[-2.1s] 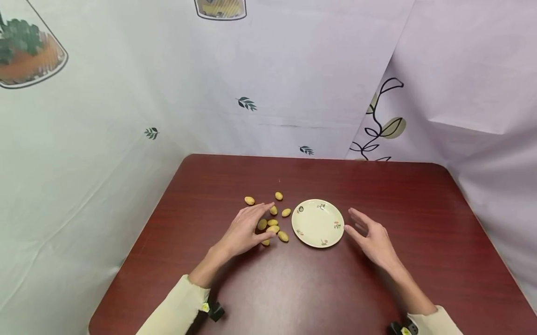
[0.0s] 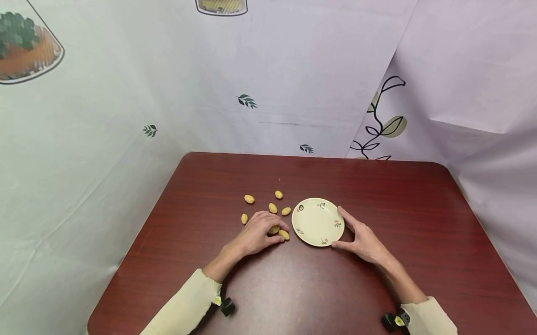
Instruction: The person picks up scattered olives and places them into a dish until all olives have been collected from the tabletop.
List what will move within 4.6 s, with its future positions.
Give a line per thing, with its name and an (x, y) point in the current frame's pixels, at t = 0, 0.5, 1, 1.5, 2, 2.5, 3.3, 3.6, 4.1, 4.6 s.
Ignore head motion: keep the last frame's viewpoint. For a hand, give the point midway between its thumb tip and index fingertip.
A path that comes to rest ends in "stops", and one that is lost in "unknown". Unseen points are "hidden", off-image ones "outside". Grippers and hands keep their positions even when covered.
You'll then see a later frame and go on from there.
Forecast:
left hand: (283, 237) (283, 232) (283, 228) (284, 222) (283, 229) (276, 234) (272, 230) (272, 230) (274, 228) (274, 224)

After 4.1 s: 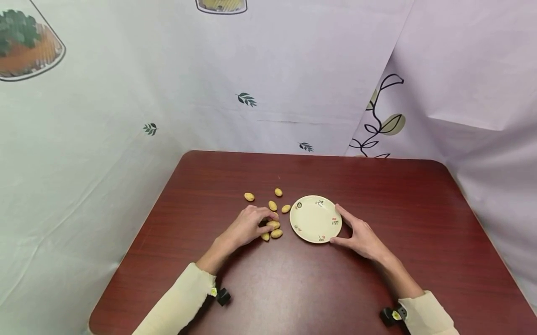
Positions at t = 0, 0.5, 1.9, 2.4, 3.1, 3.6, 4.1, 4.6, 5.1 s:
yellow olive: (274, 224) (274, 221) (303, 209) (314, 212) (325, 219) (329, 222) stops
left hand: (273, 226) (273, 222) (303, 209) (314, 212) (326, 219) (328, 224) (329, 225) (329, 219) (319, 214)

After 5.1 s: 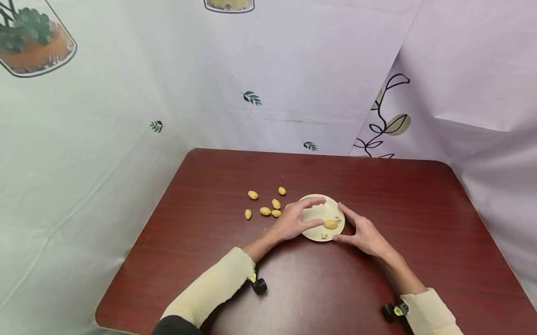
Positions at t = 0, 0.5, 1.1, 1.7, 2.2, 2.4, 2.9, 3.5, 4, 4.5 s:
left hand: (322, 213) (302, 207) (271, 197) (249, 189) (247, 190) (249, 191) (250, 194) stops

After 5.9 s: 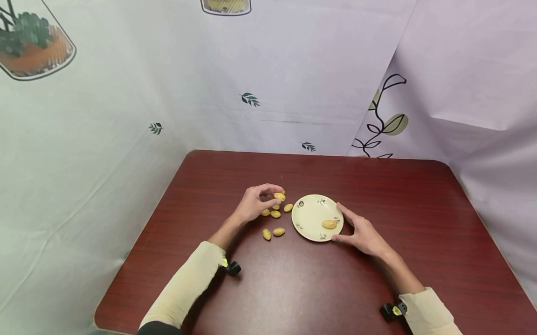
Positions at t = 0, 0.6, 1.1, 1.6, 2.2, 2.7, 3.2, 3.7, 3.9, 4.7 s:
yellow olive: (279, 196) (295, 198) (307, 203) (319, 206) (328, 208) (329, 212) (330, 216) stops
left hand: (278, 197) (294, 200) (308, 204) (320, 207) (329, 208) (331, 213) stops

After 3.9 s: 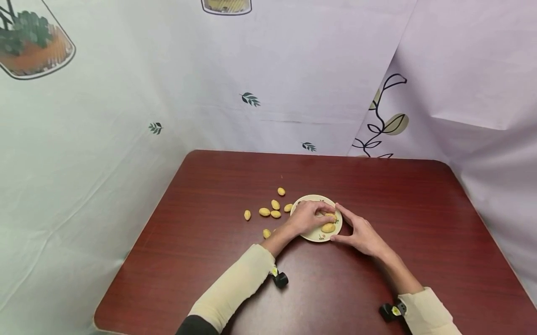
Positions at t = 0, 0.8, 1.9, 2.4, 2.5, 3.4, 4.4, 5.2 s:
left hand: (334, 217) (334, 216) (315, 200) (291, 198) (282, 199) (261, 209) stops

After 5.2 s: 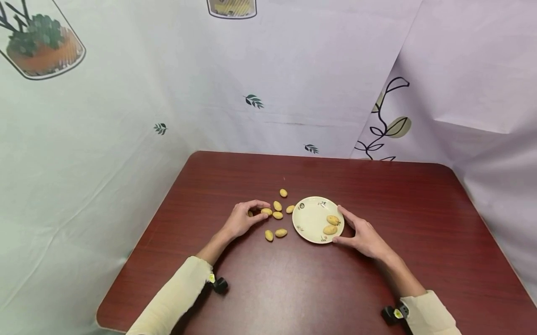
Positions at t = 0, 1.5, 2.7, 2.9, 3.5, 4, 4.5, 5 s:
yellow olive: (267, 212) (291, 192) (328, 207) (330, 210) (331, 212) stops
left hand: (265, 212) (292, 193) (330, 209) (333, 211) (333, 212) (334, 213) (333, 212) (332, 209)

